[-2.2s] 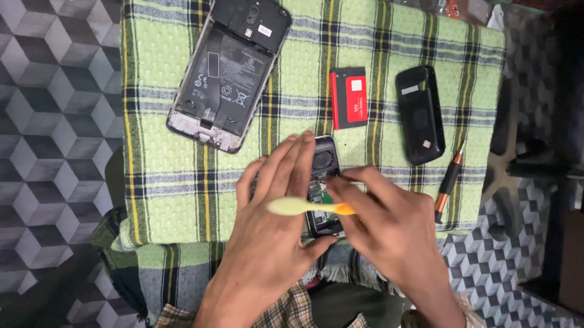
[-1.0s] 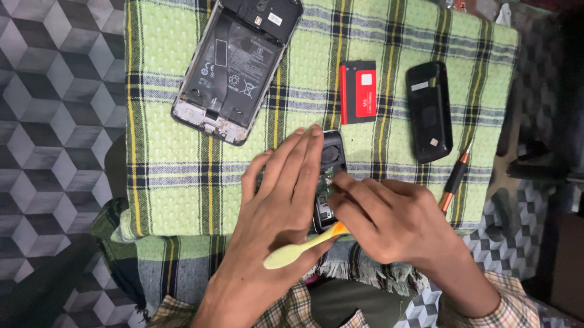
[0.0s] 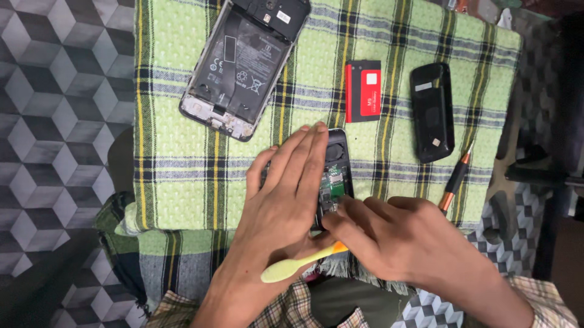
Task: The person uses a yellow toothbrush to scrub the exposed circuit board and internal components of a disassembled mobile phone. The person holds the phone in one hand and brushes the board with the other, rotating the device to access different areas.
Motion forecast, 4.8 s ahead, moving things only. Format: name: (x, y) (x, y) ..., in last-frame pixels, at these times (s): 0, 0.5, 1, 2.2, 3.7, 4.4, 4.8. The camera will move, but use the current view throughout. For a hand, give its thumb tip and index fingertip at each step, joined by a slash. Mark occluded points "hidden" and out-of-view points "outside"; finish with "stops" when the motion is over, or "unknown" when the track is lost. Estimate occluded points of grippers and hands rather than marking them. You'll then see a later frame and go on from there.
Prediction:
yellow toothbrush: (328, 251) (336, 245) (331, 252) (370, 185) (489, 204) (483, 184) (500, 194)
small black phone with exposed circuit board: (332, 179) (331, 180) (332, 179) (330, 180) (347, 189) (357, 194) (361, 194)
left hand: (347, 234)/(316, 131) (360, 233)/(316, 130) (347, 240)/(315, 132) (340, 231)/(323, 132) (350, 218)/(323, 175) (361, 221)/(333, 181) (365, 223)/(333, 179)
right hand: (355, 230)/(341, 211) (366, 225)/(350, 205) (356, 230)/(348, 210) (342, 213)/(332, 172) (502, 189)/(457, 218) (500, 165)/(461, 196) (516, 178)/(470, 203)

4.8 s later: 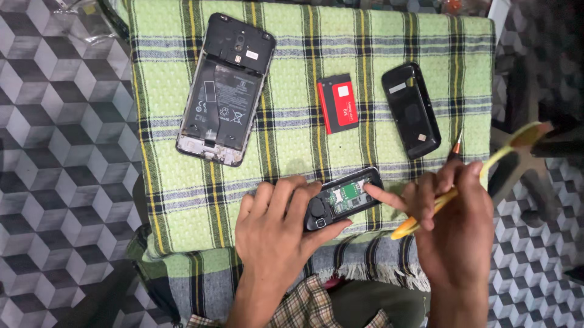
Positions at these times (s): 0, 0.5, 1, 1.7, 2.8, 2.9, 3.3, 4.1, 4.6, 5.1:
yellow toothbrush: (469, 179) (454, 203) (432, 192) (426, 195) (356, 219) (361, 218) (344, 229) (348, 228) (367, 222) (386, 229)
left hand: (348, 224)/(312, 188) (346, 225)/(313, 187) (347, 229)/(311, 188) (343, 229)/(323, 177) (338, 226)/(324, 175) (339, 227)/(325, 175) (341, 226)/(322, 176) (340, 224)/(323, 174) (340, 224)/(323, 174) (344, 225)/(313, 183)
right hand: (483, 162)/(441, 192) (458, 190)/(424, 217) (437, 174)/(393, 205) (407, 202)/(382, 218) (352, 227)/(347, 204) (353, 224)/(350, 206) (342, 243)/(345, 211) (342, 245)/(344, 212) (324, 260)/(351, 223) (415, 252)/(402, 225)

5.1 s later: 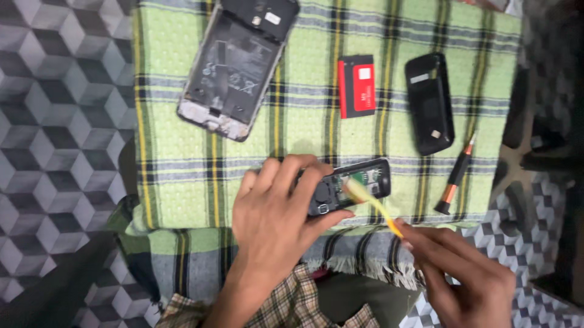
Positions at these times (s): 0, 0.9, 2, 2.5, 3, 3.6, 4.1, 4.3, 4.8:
yellow toothbrush: (391, 225) (374, 218) (370, 177) (368, 156) (383, 156) (463, 160) (424, 208) (421, 210) (416, 219)
left hand: (353, 217)/(325, 169) (347, 212)/(324, 170) (344, 215)/(324, 167) (342, 214)/(324, 167) (347, 210)/(327, 168) (344, 208)/(335, 182) (342, 211)/(352, 187) (344, 210)/(351, 188) (320, 201)/(353, 185)
right hand: (419, 251)/(409, 222) (345, 213)/(360, 167) (348, 197)/(356, 186) (348, 187)/(361, 177) (349, 191)/(363, 186) (407, 191)/(411, 176) (420, 232)/(417, 209) (414, 237)/(413, 214) (408, 246)/(406, 221)

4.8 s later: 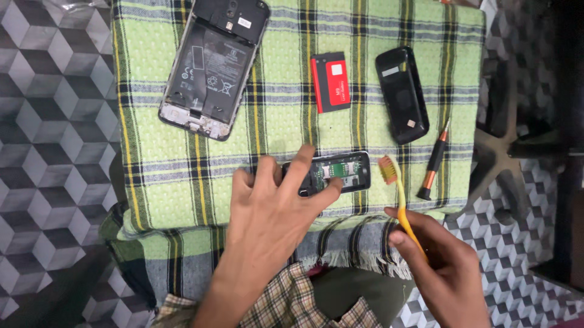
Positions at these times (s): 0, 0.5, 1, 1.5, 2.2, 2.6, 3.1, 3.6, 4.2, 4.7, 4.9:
yellow toothbrush: (401, 211) (399, 217) (399, 208) (400, 205) (393, 190) (371, 198) (437, 210) (382, 200) (336, 233) (388, 203) (359, 201)
left hand: (304, 197)/(334, 179) (309, 201)/(328, 189) (324, 215)/(315, 179) (320, 212)/(317, 177) (323, 212)/(325, 167) (323, 206)/(314, 156) (324, 210)/(316, 158) (323, 214)/(323, 163) (323, 214)/(327, 161) (288, 196)/(311, 145) (285, 189)/(324, 157)
right hand: (395, 238)/(393, 214) (397, 241)/(389, 220) (395, 233)/(389, 212) (396, 228)/(391, 208) (371, 196)/(385, 172) (366, 186)/(385, 154) (381, 202)/(408, 164) (406, 221)/(389, 195) (353, 260)/(341, 238) (411, 226)/(395, 196) (391, 234)/(375, 200)

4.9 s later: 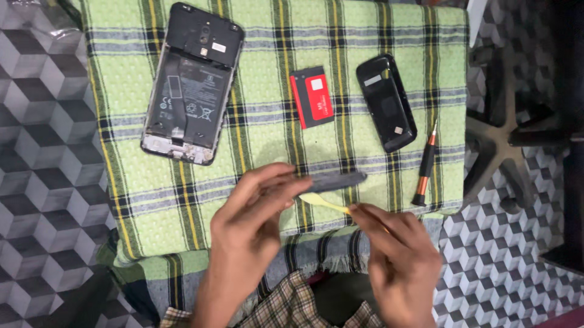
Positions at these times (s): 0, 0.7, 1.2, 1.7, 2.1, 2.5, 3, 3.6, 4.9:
yellow toothbrush: (350, 211) (388, 218) (414, 217) (362, 214) (346, 219) (358, 210) (332, 229) (350, 217) (362, 214)
small black phone with exposed circuit board: (319, 183) (321, 179) (313, 197) (327, 181) (321, 166) (302, 172) (309, 189) (316, 196) (311, 181)
left hand: (274, 207)/(308, 176) (279, 205)/(309, 165) (316, 205)/(296, 187) (343, 175)/(319, 154) (336, 169)/(307, 160) (304, 182)/(271, 139) (310, 199)/(296, 176) (317, 224)/(298, 179) (292, 204)/(300, 178)
right hand: (384, 242)/(365, 210) (411, 241)/(405, 222) (416, 240)/(420, 218) (376, 251)/(369, 230) (361, 254)/(353, 228) (374, 250)/(366, 226) (356, 252)/(350, 231) (376, 258)/(361, 229) (380, 238)/(375, 221)

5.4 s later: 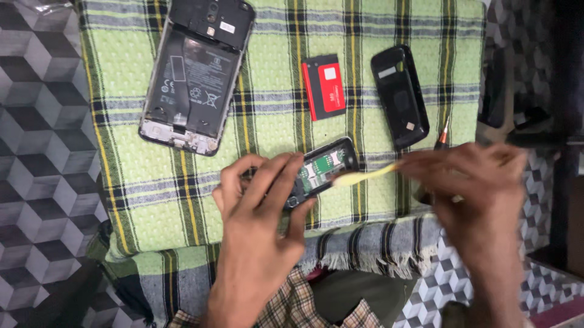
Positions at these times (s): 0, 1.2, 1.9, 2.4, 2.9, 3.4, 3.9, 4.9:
yellow toothbrush: (394, 168) (387, 204) (404, 195) (362, 226) (372, 223) (355, 220) (346, 220) (375, 154)
left hand: (307, 206)/(299, 158) (306, 195)/(313, 164) (319, 196)/(295, 146) (321, 195)/(303, 151) (320, 199)/(305, 156) (312, 205)/(309, 156) (315, 206)/(312, 160) (323, 205)/(304, 160)
right hand: (431, 168)/(408, 169) (411, 238)/(396, 208) (412, 232)/(410, 214) (377, 234)/(378, 223) (379, 249)/(373, 235) (375, 238)/(368, 226) (362, 232)/(356, 217) (411, 142)/(390, 150)

